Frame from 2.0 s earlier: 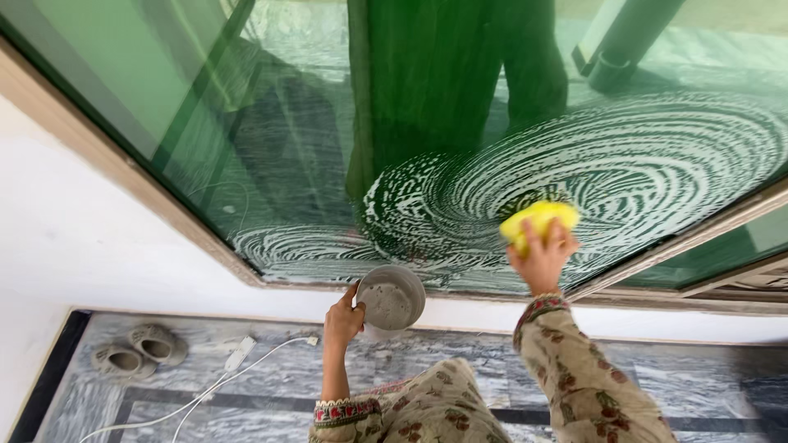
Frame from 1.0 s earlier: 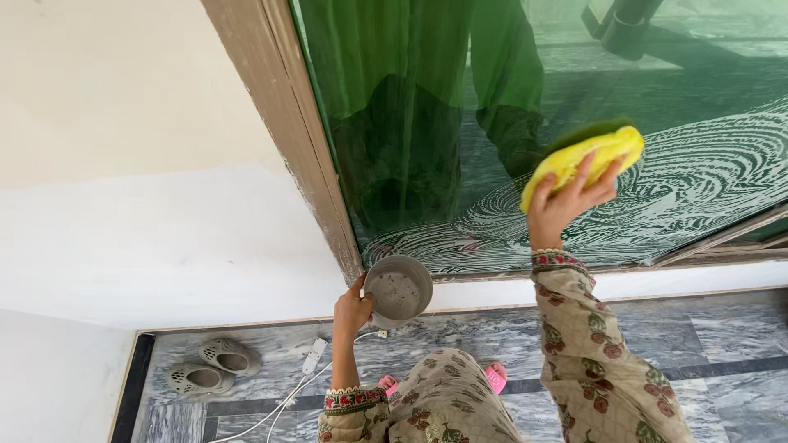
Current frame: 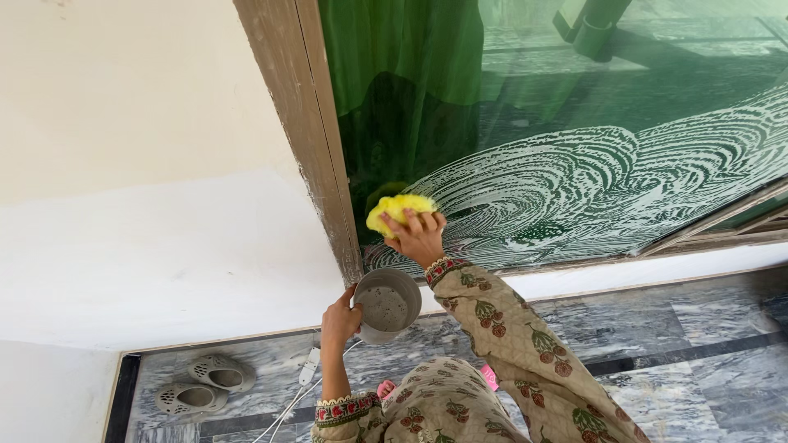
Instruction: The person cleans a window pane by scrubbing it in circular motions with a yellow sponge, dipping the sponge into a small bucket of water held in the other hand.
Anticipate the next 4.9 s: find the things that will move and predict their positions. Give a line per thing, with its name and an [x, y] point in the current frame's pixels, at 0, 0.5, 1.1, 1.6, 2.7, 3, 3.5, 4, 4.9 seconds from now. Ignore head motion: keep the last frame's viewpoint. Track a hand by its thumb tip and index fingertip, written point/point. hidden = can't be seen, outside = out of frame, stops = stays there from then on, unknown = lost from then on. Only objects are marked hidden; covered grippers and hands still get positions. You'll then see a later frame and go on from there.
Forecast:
yellow sponge: [400, 212] [587, 165] [501, 247] [436, 149] [353, 165] [344, 185] [359, 234] [358, 242] [542, 166]
small grey metal mug with handle: [387, 303] [395, 303] [398, 307] [386, 311] [360, 312] [345, 317] [312, 336] [312, 334] [373, 312]
left hand: [357, 305]/[356, 282] [366, 305]/[369, 282] [371, 305]/[371, 285] [357, 313]/[356, 291] [331, 316]/[329, 294] [315, 326]/[312, 302] [281, 349]/[275, 328] [282, 352]/[275, 329] [344, 311]/[345, 289]
right hand: [381, 237]/[383, 215] [570, 170]/[610, 154] [485, 247]/[511, 233] [409, 178]/[423, 152] [343, 190]/[325, 166] [332, 200]/[310, 190] [352, 247]/[328, 240] [357, 257]/[331, 253] [533, 174]/[565, 153]

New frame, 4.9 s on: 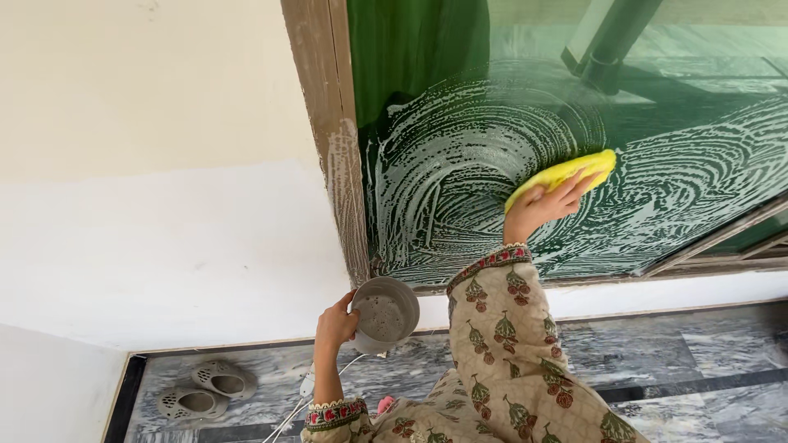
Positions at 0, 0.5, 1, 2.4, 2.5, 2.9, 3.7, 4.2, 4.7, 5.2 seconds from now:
yellow sponge: [561, 177] [433, 329] [515, 301] [570, 165] [485, 188] [637, 128] [724, 181] [604, 176] [571, 236] [624, 240]
small grey metal mug with handle: [383, 314] [436, 302] [453, 307] [452, 301] [450, 304] [454, 298] [479, 297] [471, 291] [497, 288] [515, 287]
left hand: [354, 311]/[356, 289] [406, 306]/[415, 282] [424, 305]/[431, 281] [425, 294]/[428, 275] [424, 296]/[429, 277] [430, 291]/[431, 270] [454, 289]/[456, 268] [449, 285]/[447, 269] [473, 281]/[469, 261] [488, 283]/[486, 261]
right hand: [552, 185]/[586, 165] [429, 322]/[431, 318] [525, 295]/[518, 276] [534, 197]/[556, 163] [463, 219]/[455, 190] [584, 170]/[618, 128] [675, 197]/[737, 174] [578, 203]/[599, 179] [563, 242]/[599, 225] [613, 237]/[646, 232]

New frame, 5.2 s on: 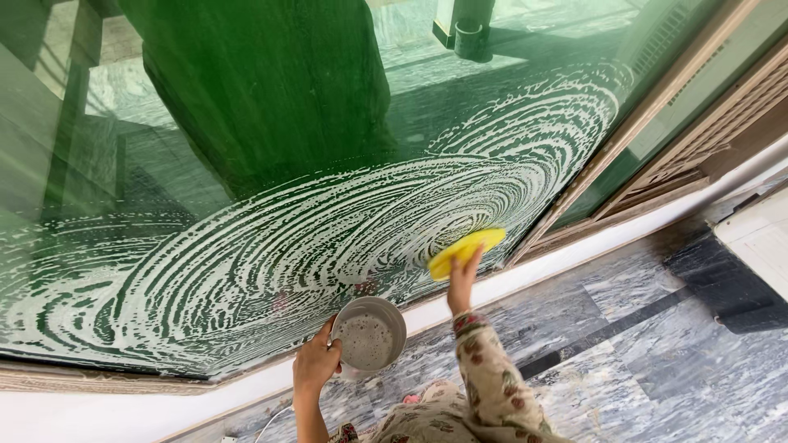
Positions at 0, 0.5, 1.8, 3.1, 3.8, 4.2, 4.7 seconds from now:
yellow sponge: [467, 251] [490, 233] [412, 235] [435, 214] [439, 202] [571, 163] [517, 207]
small grey metal mug with handle: [367, 335] [365, 328] [368, 319] [366, 318] [386, 322] [382, 330] [374, 321]
left hand: [335, 342]/[334, 314] [333, 339]/[329, 311] [336, 330]/[328, 310] [334, 332]/[326, 308] [349, 329]/[343, 308] [345, 335]/[340, 312] [337, 330]/[331, 308]
right hand: [456, 252]/[484, 239] [471, 235]/[507, 224] [389, 266]/[411, 232] [421, 240]/[434, 213] [432, 238]/[436, 206] [539, 189]/[586, 154] [498, 231]/[526, 198]

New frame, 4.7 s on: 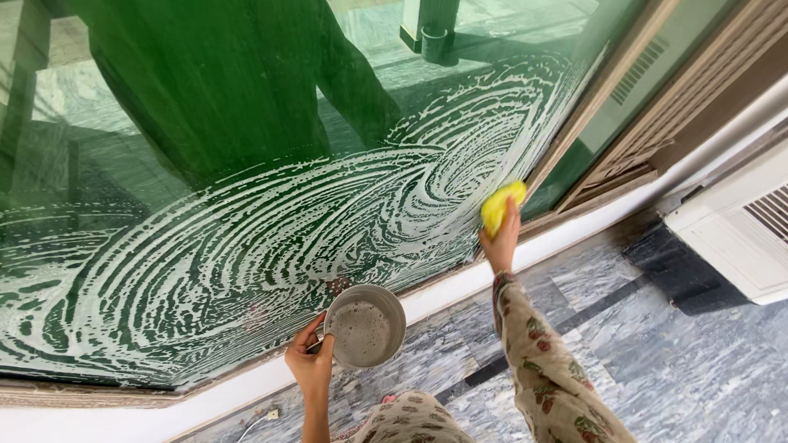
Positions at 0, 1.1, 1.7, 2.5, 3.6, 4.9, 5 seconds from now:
yellow sponge: [502, 206] [453, 173] [148, 313] [398, 295] [434, 364] [554, 331] [562, 323]
small grey metal mug with handle: [364, 326] [364, 335] [326, 376] [356, 334] [393, 350] [558, 289] [568, 281]
left hand: [327, 337]/[320, 315] [326, 342]/[322, 323] [291, 374]/[282, 357] [321, 340]/[318, 326] [364, 342]/[366, 326] [529, 285]/[531, 270] [539, 278]/[541, 262]
right hand: [484, 230]/[511, 196] [435, 199]/[446, 169] [177, 310]/[118, 315] [393, 308]/[392, 271] [437, 371]/[443, 347] [553, 317]/[558, 323] [559, 308]/[566, 315]

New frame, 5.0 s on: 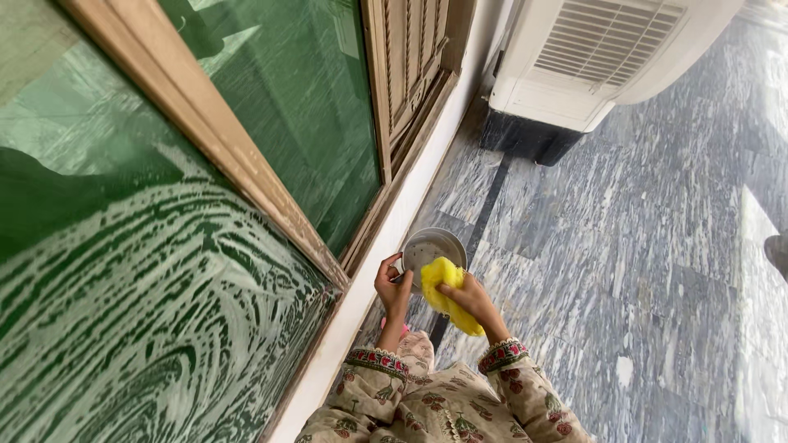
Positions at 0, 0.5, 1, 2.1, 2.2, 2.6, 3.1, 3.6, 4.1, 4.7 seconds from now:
yellow sponge: [451, 294] [452, 198] [445, 147] [457, 138] [456, 152] [471, 197] [406, 219] [384, 226] [402, 276] [311, 284]
small grey metal mug with handle: [432, 256] [432, 169] [419, 125] [424, 144] [423, 154] [433, 189] [390, 200] [351, 227] [426, 363] [426, 363]
left hand: [408, 271]/[401, 254] [417, 196]/[400, 178] [409, 161]/[390, 154] [411, 172]/[406, 175] [409, 180]/[404, 182] [417, 209]/[414, 210] [377, 228]/[366, 222] [342, 247]/[328, 238] [357, 277]/[363, 266] [309, 354]/[289, 336]
right hand: [440, 286]/[451, 281] [443, 197]/[449, 182] [434, 148]/[423, 128] [451, 138]/[446, 118] [448, 148]/[445, 128] [482, 176]/[466, 181] [395, 209]/[395, 215] [376, 221]/[370, 216] [411, 260]/[399, 274] [313, 294]/[313, 256]

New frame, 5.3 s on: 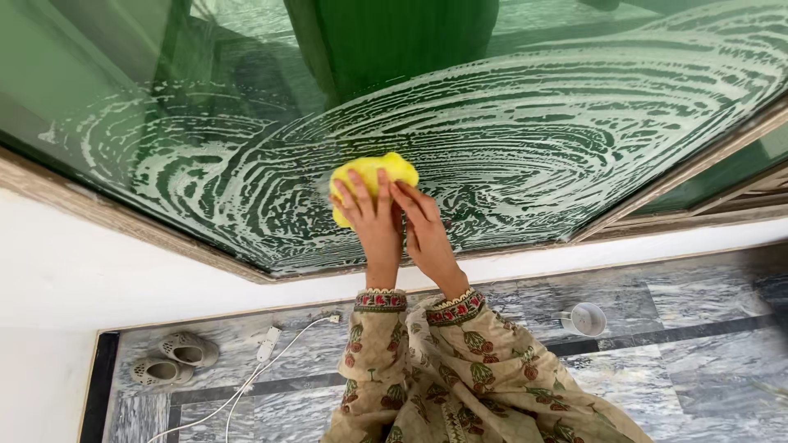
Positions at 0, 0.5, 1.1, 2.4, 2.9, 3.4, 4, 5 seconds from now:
yellow sponge: [373, 186] [459, 193] [233, 246] [242, 228] [485, 194] [365, 227] [387, 230] [486, 218]
left hand: [396, 193]/[382, 167] [474, 212]/[498, 187] [268, 244]/[249, 232] [257, 240]/[218, 219] [319, 243]/[332, 221] [343, 224]/[342, 199] [378, 218]/[382, 198] [410, 210]/[418, 187]
right hand: [413, 219]/[395, 185] [494, 213]/[494, 201] [485, 213]/[483, 208] [323, 251]/[315, 243] [473, 196]/[505, 184] [353, 237]/[381, 224] [374, 232]/[381, 223] [472, 221]/[503, 208]

